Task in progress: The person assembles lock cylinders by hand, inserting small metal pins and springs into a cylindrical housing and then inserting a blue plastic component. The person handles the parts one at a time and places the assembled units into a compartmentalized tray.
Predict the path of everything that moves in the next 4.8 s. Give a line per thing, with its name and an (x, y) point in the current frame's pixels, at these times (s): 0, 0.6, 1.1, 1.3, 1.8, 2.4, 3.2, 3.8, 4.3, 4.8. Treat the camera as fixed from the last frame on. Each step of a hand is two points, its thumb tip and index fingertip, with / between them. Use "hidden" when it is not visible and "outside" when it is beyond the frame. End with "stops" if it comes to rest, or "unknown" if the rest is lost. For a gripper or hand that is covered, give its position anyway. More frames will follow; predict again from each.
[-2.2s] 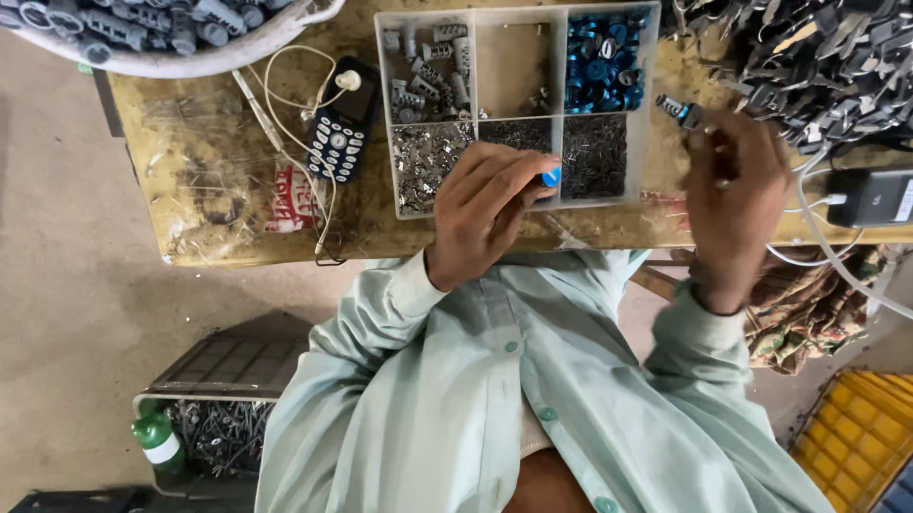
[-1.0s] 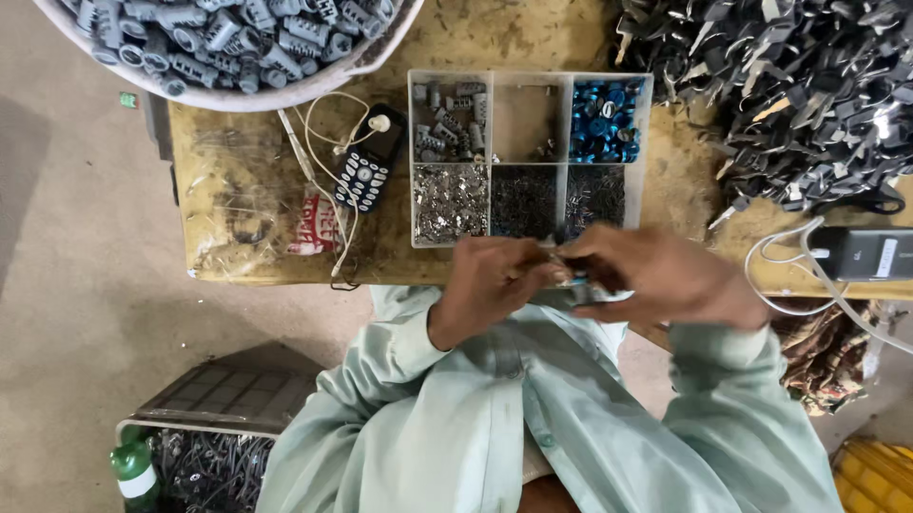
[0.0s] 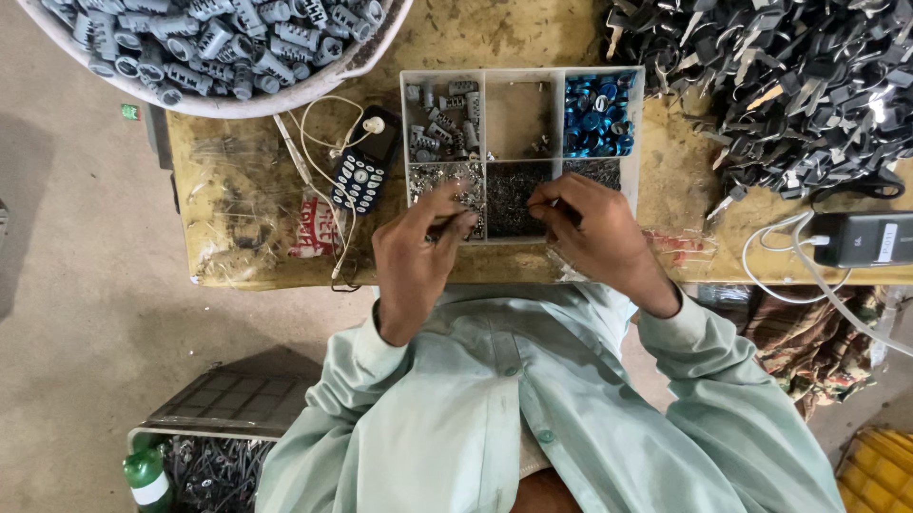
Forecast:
left hand: (471, 213)/(464, 188) (538, 208)/(539, 192) (533, 213)/(536, 199) (533, 212)/(536, 197) (538, 214)/(542, 193) (537, 243)/(537, 238) (542, 214)/(553, 213) (549, 215)/(552, 210) (524, 230)/(530, 226) (503, 222)/(512, 217)
right hand: (547, 214)/(540, 204) (554, 200)/(554, 198) (556, 210)/(549, 210) (555, 208)/(544, 210) (553, 202)/(558, 192) (594, 215)/(594, 206) (564, 227)/(576, 218) (566, 223)/(573, 216) (552, 233)/(540, 218) (522, 238)/(513, 219)

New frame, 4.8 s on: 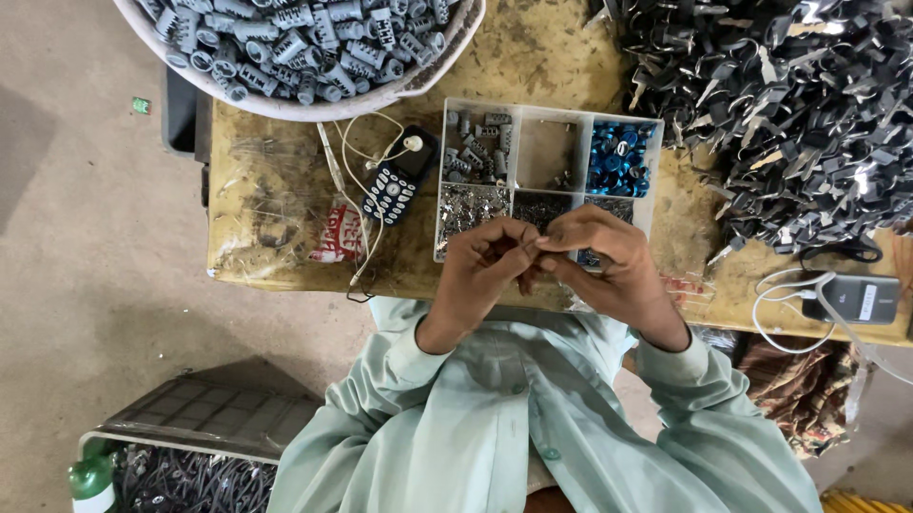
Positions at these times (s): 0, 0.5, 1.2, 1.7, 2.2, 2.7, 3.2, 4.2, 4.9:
left hand: (529, 247)/(538, 243) (558, 235)/(564, 231) (554, 240)/(559, 233) (557, 244)/(562, 234) (562, 244)/(566, 236) (563, 241)/(565, 235) (557, 237)/(558, 231) (531, 265)/(531, 263) (546, 234)/(544, 238)
right hand: (546, 264)/(543, 245) (586, 245)/(595, 239) (578, 247)/(584, 233) (575, 249)/(587, 239) (580, 246)/(589, 235) (580, 243)/(588, 235) (572, 241)/(580, 233) (477, 150)/(480, 132) (566, 238)/(559, 210)

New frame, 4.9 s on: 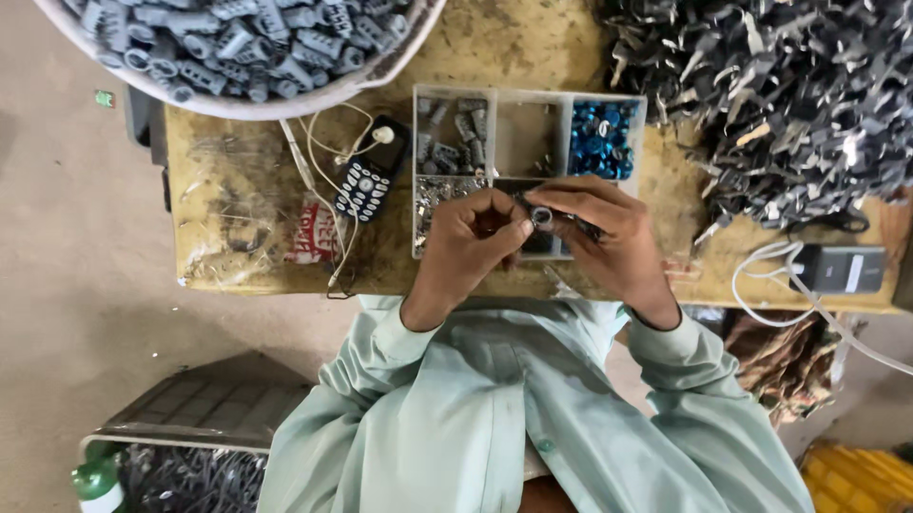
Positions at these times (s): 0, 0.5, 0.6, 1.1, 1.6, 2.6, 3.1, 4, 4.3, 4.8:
grey lock cylinder housing: (542, 217) (549, 225) (549, 227) (556, 209) (551, 226) (540, 260) (552, 236) (566, 242) (553, 244) (554, 273)
blue lock cap: hidden hidden hidden hidden hidden (545, 261) (556, 235) (573, 242) (558, 245) (564, 274)
pair of black-headed keys: hidden hidden hidden hidden hidden hidden hidden (637, 229) (598, 235) (595, 279)
left hand: (526, 223)/(524, 227) (539, 232)/(534, 235) (541, 235)/(534, 238) (553, 240)/(545, 211) (531, 232)/(543, 221) (546, 265)/(571, 231) (557, 246)/(569, 219) (566, 248)/(582, 222) (553, 253)/(569, 224) (562, 287)/(576, 255)
right hand: (548, 225)/(539, 197) (560, 228)/(563, 206) (563, 226)/(560, 209) (566, 219)/(566, 198) (618, 130)/(621, 127) (556, 252)/(567, 237) (662, 110)/(678, 100) (663, 226)/(657, 204) (611, 243)/(603, 219) (604, 274)/(596, 231)

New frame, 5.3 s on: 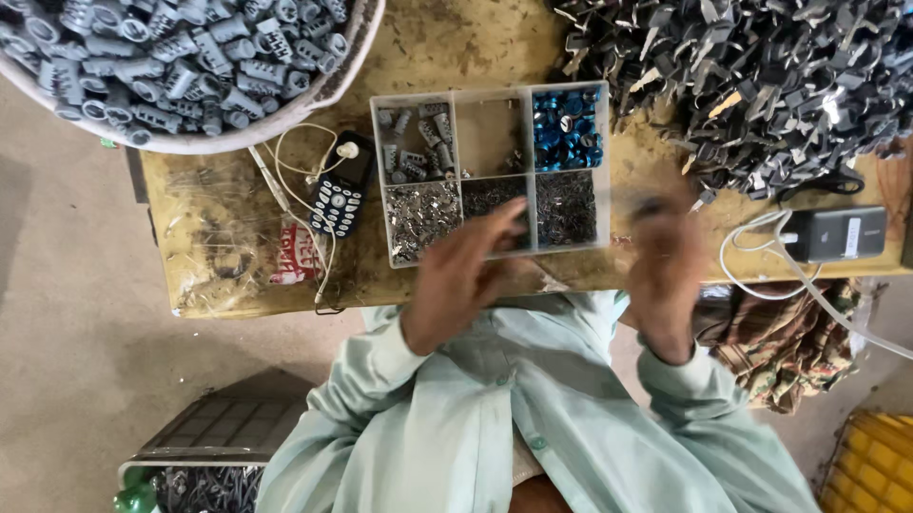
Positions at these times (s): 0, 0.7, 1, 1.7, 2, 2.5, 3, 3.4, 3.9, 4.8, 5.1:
grey lock cylinder housing: (579, 229) (644, 172) stops
blue lock cap: (582, 233) (636, 182) stops
left hand: (522, 261)/(515, 210) (436, 247)/(421, 244) (445, 234)/(452, 216) (495, 224)/(498, 209) (510, 225)/(509, 202) (511, 239)/(514, 221) (512, 237)/(510, 232) (513, 239)/(511, 231) (532, 243)/(529, 237) (519, 232)/(530, 229) (522, 242)/(529, 232)
right hand: (645, 224)/(634, 216) (512, 233)/(500, 216) (511, 233)/(503, 215) (527, 220)/(519, 214) (530, 219)/(516, 219) (528, 231)/(525, 227) (573, 225)/(573, 214) (572, 219)/(574, 202) (585, 211)/(585, 200) (547, 235)/(550, 231) (547, 235)/(541, 237)

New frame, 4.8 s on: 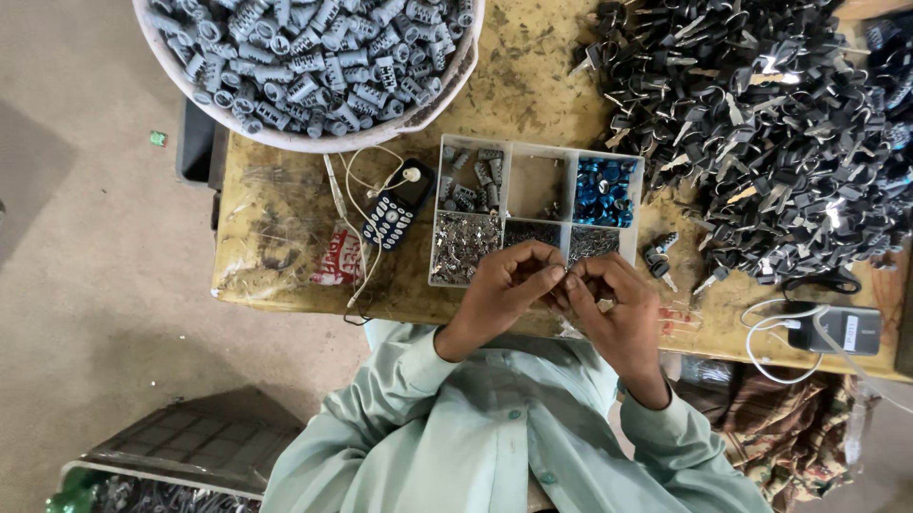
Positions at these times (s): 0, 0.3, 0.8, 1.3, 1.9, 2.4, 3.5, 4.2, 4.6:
grey lock cylinder housing: hidden hidden hidden (473, 164) (573, 271) (556, 282) hidden hidden (570, 271)
blue lock cap: hidden hidden hidden hidden hidden hidden (609, 176) (626, 182) (582, 265)
left hand: (554, 271)/(563, 271) (558, 278)/(564, 272) (550, 293)/(558, 288) (536, 303)/(541, 301) (548, 286)/(553, 282) (542, 285)/(538, 287) (541, 266)/(553, 258) (544, 271)/(554, 263) (537, 292)/(562, 268)
right hand: (577, 279)/(580, 276) (579, 278)/(572, 279) (563, 295)/(573, 284) (485, 177)/(494, 169) (574, 284)/(571, 246) (567, 287)/(561, 264) (607, 180)/(618, 176) (639, 189)/(631, 171) (594, 277)/(585, 255)

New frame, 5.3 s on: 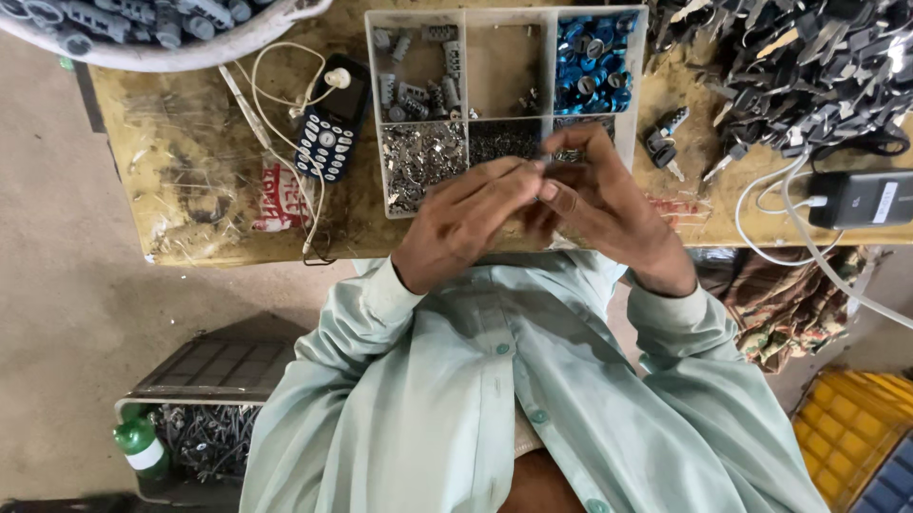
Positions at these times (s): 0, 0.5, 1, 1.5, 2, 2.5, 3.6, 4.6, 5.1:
grey lock cylinder housing: (675, 118) (675, 118) (570, 178) (556, 172) (556, 177) (531, 161) hidden hidden hidden
pair of black-headed keys: (662, 150) (662, 150) (591, 195) (572, 195) (568, 198) (567, 201) hidden hidden hidden
grey lock cylinder housing: (538, 168) (524, 190) (542, 195) (536, 208) (535, 218) (539, 213) hidden hidden hidden
blue lock cap: (545, 161) (529, 183) (552, 192) (546, 208) (549, 218) (553, 211) hidden hidden hidden
left hand: (515, 200)/(535, 167) (518, 185)/(528, 162) (533, 203)/(545, 175) (527, 218)/(527, 202) (537, 221)/(541, 204) (542, 223)/(536, 202) (477, 178)/(481, 164) (429, 182)/(421, 181) (426, 195)/(423, 174)
right hand: (556, 192)/(562, 171) (677, 173)/(696, 144) (579, 199)/(616, 181) (565, 203)/(600, 184) (566, 210)/(585, 196) (540, 227)/(562, 152) (513, 178)/(515, 161) (519, 185)/(519, 170) (417, 63)/(415, 52)

